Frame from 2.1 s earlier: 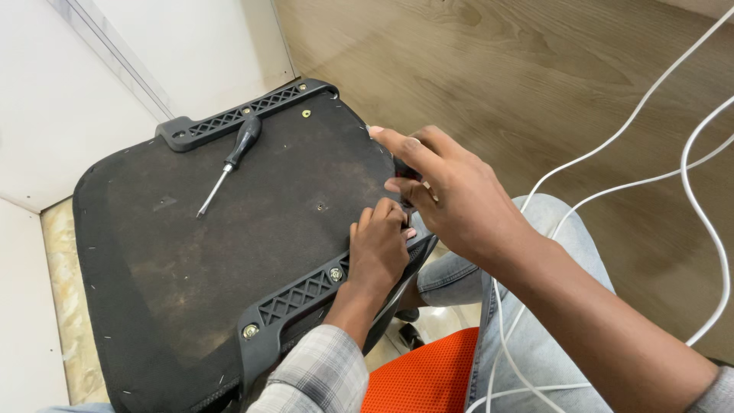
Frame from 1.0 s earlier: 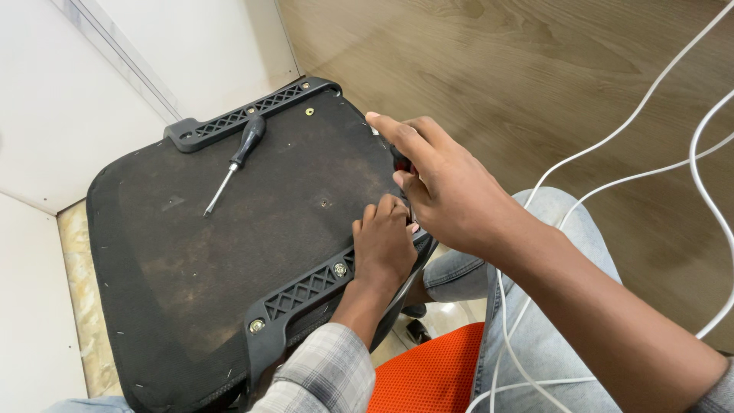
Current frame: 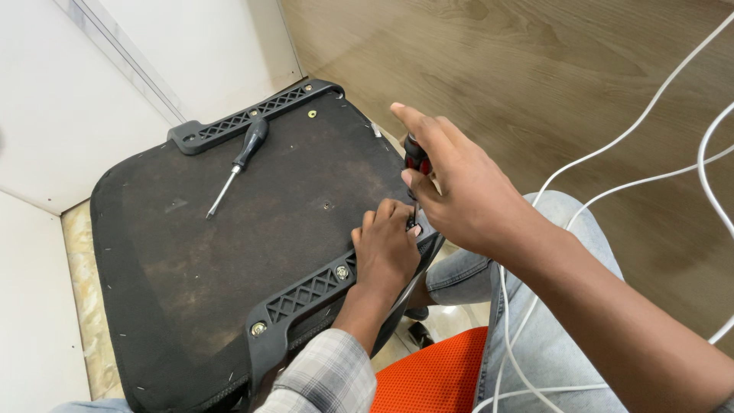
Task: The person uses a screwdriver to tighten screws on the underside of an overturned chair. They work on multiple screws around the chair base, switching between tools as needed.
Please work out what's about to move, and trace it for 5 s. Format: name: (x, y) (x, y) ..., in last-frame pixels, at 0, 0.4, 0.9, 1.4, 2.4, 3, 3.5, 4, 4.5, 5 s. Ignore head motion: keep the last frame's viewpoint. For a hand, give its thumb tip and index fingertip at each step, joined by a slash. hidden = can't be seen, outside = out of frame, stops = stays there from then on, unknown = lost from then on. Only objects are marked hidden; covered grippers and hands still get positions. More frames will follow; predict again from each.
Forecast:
left hand: (414, 229)/(414, 211) (419, 226)/(415, 218) (421, 226)/(416, 213) (422, 228)/(415, 220) (420, 230)/(404, 222) (418, 230)/(407, 221) (422, 230)/(412, 224) (428, 237)/(409, 231) (425, 235)/(410, 228) (420, 230)/(413, 228)
right hand: (406, 177)/(398, 106) (407, 184)/(394, 114) (408, 180)/(382, 123) (405, 185)/(389, 125) (394, 167)/(387, 89) (393, 190)/(387, 112) (403, 194)/(392, 135) (407, 192)/(406, 117) (417, 184)/(399, 110) (408, 189)/(401, 104)

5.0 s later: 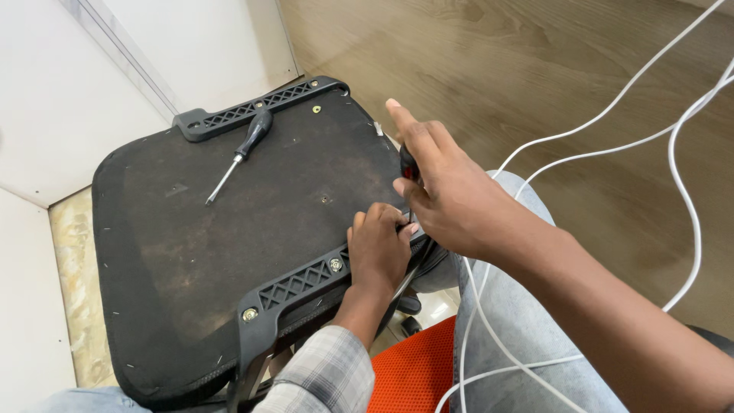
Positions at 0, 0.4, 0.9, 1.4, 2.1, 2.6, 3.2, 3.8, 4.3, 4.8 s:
red and black screwdriver: (409, 171) (399, 175) (391, 180) (394, 183) (415, 171) (392, 182) (381, 182) (390, 182) (406, 174) (389, 180)
right hand: (400, 183)/(394, 103) (391, 183)/(367, 115) (392, 196)/(374, 139) (386, 199)/(363, 141) (402, 180)/(410, 129) (390, 195)/(363, 126) (377, 191)/(351, 116) (387, 195)/(370, 142) (401, 184)/(393, 130) (395, 191)/(364, 139)

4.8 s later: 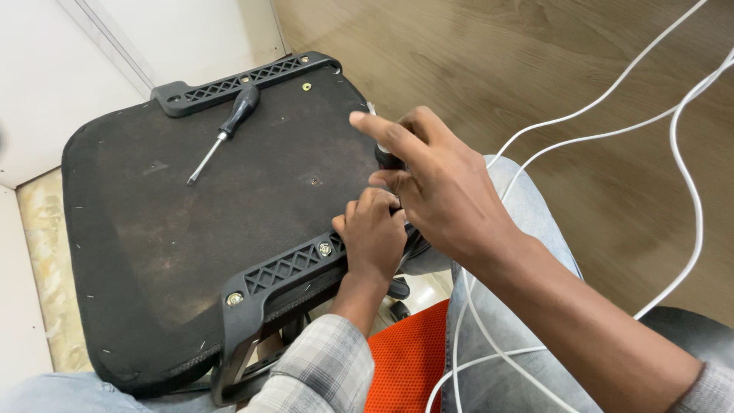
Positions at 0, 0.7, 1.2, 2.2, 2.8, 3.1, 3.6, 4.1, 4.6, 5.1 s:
red and black screwdriver: (389, 162) (387, 162) (386, 158) (396, 168) (419, 154) (421, 154) (412, 158) (396, 159) (404, 155) (395, 158)
left hand: (400, 213)/(397, 207) (403, 215)/(400, 207) (405, 216)/(397, 204) (409, 220)/(400, 209) (410, 234)/(398, 208) (412, 231)/(396, 206) (416, 187)/(403, 159) (406, 176)/(394, 150) (418, 172)/(394, 148) (406, 177)/(394, 158)
right hand: (394, 174)/(363, 117) (409, 190)/(361, 110) (389, 174)/(366, 115) (398, 172)/(359, 128) (412, 163)/(410, 98) (411, 172)/(417, 109) (393, 164)/(392, 95) (399, 175)/(364, 116) (400, 157)/(368, 106) (398, 175)/(375, 113)

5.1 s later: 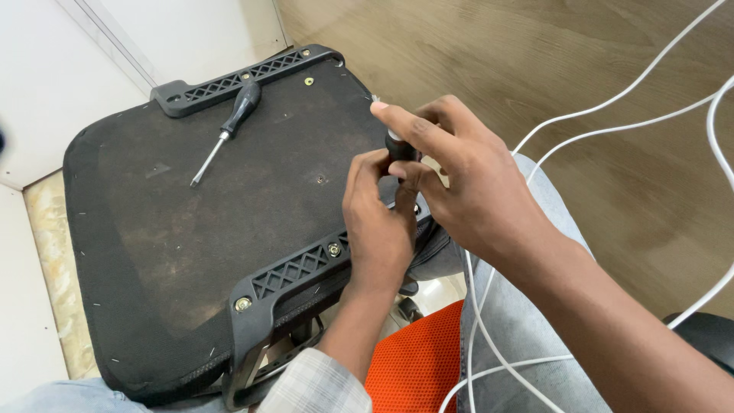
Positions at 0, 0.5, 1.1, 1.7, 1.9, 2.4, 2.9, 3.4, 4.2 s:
red and black screwdriver: (403, 156) (410, 150) (463, 141) (432, 151) (418, 161) (411, 152) (415, 156) (411, 170) (413, 165)
left hand: (414, 175)/(400, 155) (412, 180)/(409, 147) (414, 219)/(410, 202) (419, 210)/(414, 201) (422, 218)/(409, 201) (422, 175)/(405, 148) (422, 172)/(417, 142) (427, 184)/(414, 146) (423, 190)/(399, 149)
right hand: (405, 174)/(381, 108) (409, 158)/(385, 101) (454, 140)/(468, 67) (428, 157)/(423, 89) (420, 172)/(388, 107) (417, 171)/(399, 103) (425, 170)/(399, 104) (425, 186)/(384, 123) (421, 172)/(378, 115)

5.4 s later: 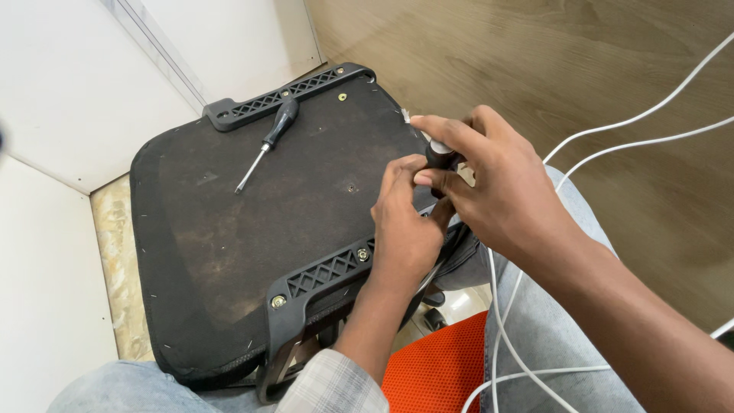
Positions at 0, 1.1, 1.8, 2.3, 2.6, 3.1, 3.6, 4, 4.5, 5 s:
left hand: (450, 195)/(431, 156) (452, 186)/(444, 165) (441, 178)/(424, 158) (459, 188)/(439, 160) (448, 179)/(436, 160) (438, 219)/(430, 202) (429, 220)/(427, 212) (440, 234)/(427, 211) stops
right hand: (433, 180)/(420, 123) (440, 184)/(426, 122) (434, 170)/(407, 113) (449, 173)/(437, 117) (446, 173)/(420, 120) (426, 165)/(404, 92) (422, 177)/(398, 112) (423, 177)/(408, 116) (425, 166)/(407, 91) (435, 169)/(412, 105)

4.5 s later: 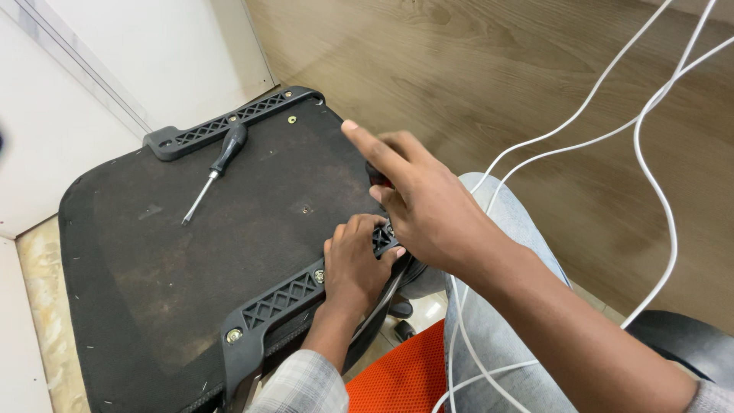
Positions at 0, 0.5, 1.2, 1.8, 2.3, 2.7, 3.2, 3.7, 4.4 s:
red and black screwdriver: (377, 180) (380, 179) (388, 184) (363, 197) (390, 179) (383, 184) (405, 176) stops
left hand: (403, 251)/(382, 221) (399, 252)/(383, 225) (403, 254)/(386, 224) (398, 253)/(378, 229) (404, 254)/(385, 226) (402, 255)/(384, 227) (404, 253)/(385, 226) (402, 253)/(385, 228) (397, 236)/(390, 229)
right hand: (370, 190)/(344, 120) (382, 192)/(353, 133) (375, 197)/(374, 152) (357, 204)/(330, 163) (384, 192)/(366, 124) (389, 198)/(353, 138) (392, 188)/(384, 112) (397, 189)/(388, 129) (395, 187)/(389, 147)

